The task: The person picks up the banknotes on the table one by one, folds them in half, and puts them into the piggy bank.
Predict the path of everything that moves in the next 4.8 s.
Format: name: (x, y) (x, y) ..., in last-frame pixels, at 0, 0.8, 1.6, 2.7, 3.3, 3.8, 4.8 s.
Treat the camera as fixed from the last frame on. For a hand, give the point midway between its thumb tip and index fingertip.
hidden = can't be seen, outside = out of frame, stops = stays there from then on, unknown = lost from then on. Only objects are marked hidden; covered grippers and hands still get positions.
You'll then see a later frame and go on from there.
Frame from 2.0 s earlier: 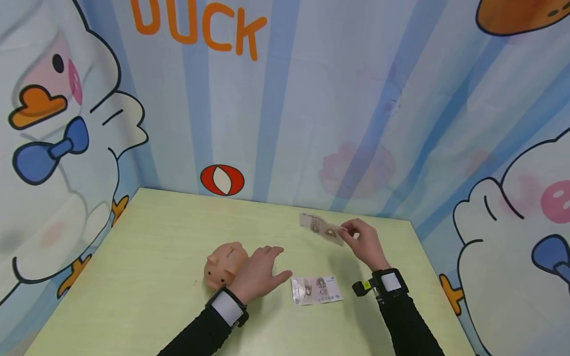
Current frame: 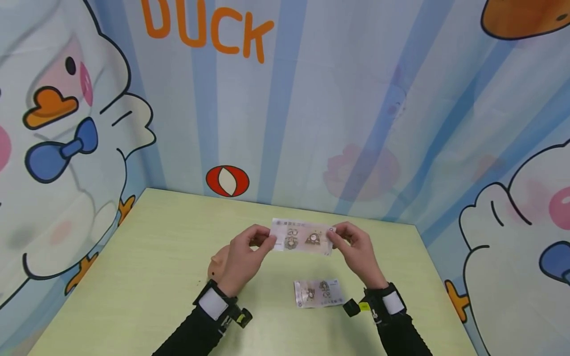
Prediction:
pale pink banknote: (302, 236) (301, 235) (298, 233) (292, 230) (292, 230) (289, 227) (294, 233)
left hand: (276, 232) (274, 232) (285, 236) (292, 238) (292, 238) (290, 237) (290, 233)
right hand: (325, 231) (320, 227) (306, 227) (300, 230) (299, 229) (296, 229) (302, 227)

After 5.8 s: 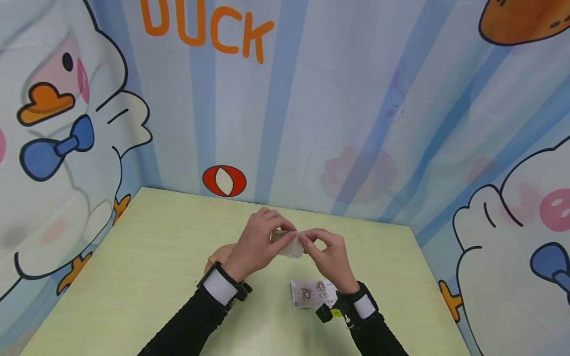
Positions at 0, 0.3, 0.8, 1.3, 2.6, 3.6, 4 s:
left hand: (294, 231) (293, 230) (292, 229) (282, 226) (272, 227) (272, 231) (272, 235)

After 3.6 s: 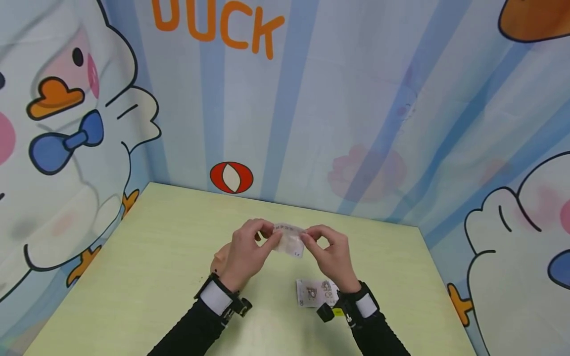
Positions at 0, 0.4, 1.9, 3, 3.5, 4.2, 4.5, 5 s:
left hand: (279, 228) (278, 233) (277, 238) (276, 238) (275, 237) (279, 236) (282, 238) (286, 238)

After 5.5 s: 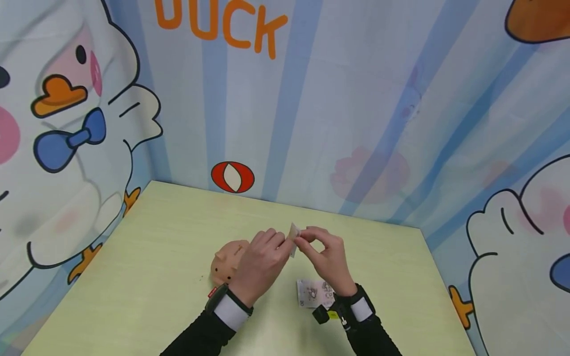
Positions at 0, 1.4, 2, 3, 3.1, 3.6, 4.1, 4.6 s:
pale pink banknote: (293, 238) (289, 245) (287, 249) (296, 237) (295, 238) (293, 238) (291, 239) (293, 235)
left hand: (290, 242) (289, 227) (289, 231) (289, 237) (288, 238) stops

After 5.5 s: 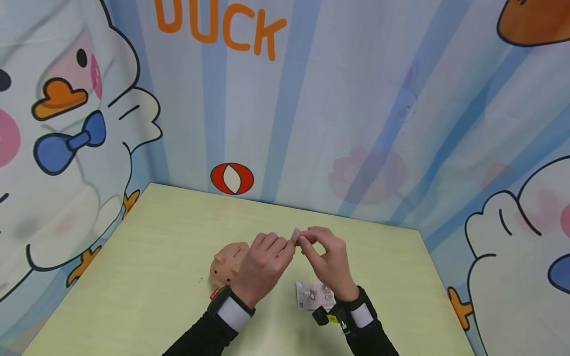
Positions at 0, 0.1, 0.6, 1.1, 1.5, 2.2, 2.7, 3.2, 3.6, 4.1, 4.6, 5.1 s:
pale pink banknote: (295, 235) (295, 235) (298, 235) (298, 236) (296, 239) (295, 238) (296, 236) (294, 236) (291, 238) (277, 239) (251, 241) (240, 248)
left hand: (292, 240) (291, 242) (294, 242) (292, 236) (293, 233) (290, 236) (289, 238) (284, 241) (281, 241) (236, 234) (230, 256) (234, 257)
right hand: (297, 234) (296, 233) (299, 232) (299, 232) (295, 236) (296, 234) (296, 232) (295, 232) (289, 236) (278, 234) (251, 238) (241, 244)

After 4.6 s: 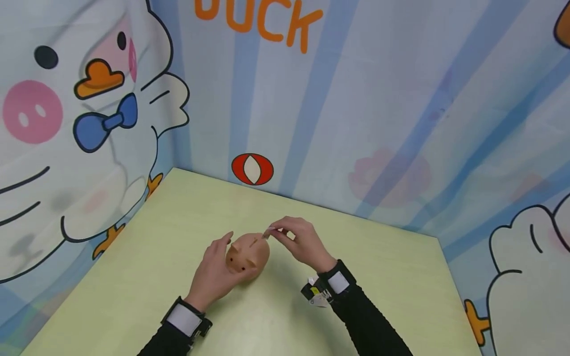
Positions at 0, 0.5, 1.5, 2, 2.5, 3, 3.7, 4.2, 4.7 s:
pale pink banknote: (269, 232) (257, 237) (251, 241) (253, 243) hidden hidden hidden hidden hidden
left hand: (247, 245) (250, 245) (249, 249) (249, 248) (249, 248) (249, 248) (249, 248) (254, 237) (286, 237)
right hand: (269, 229) (259, 234) (255, 235) (258, 236) (256, 237) (258, 240) (260, 242) (297, 234) (329, 247)

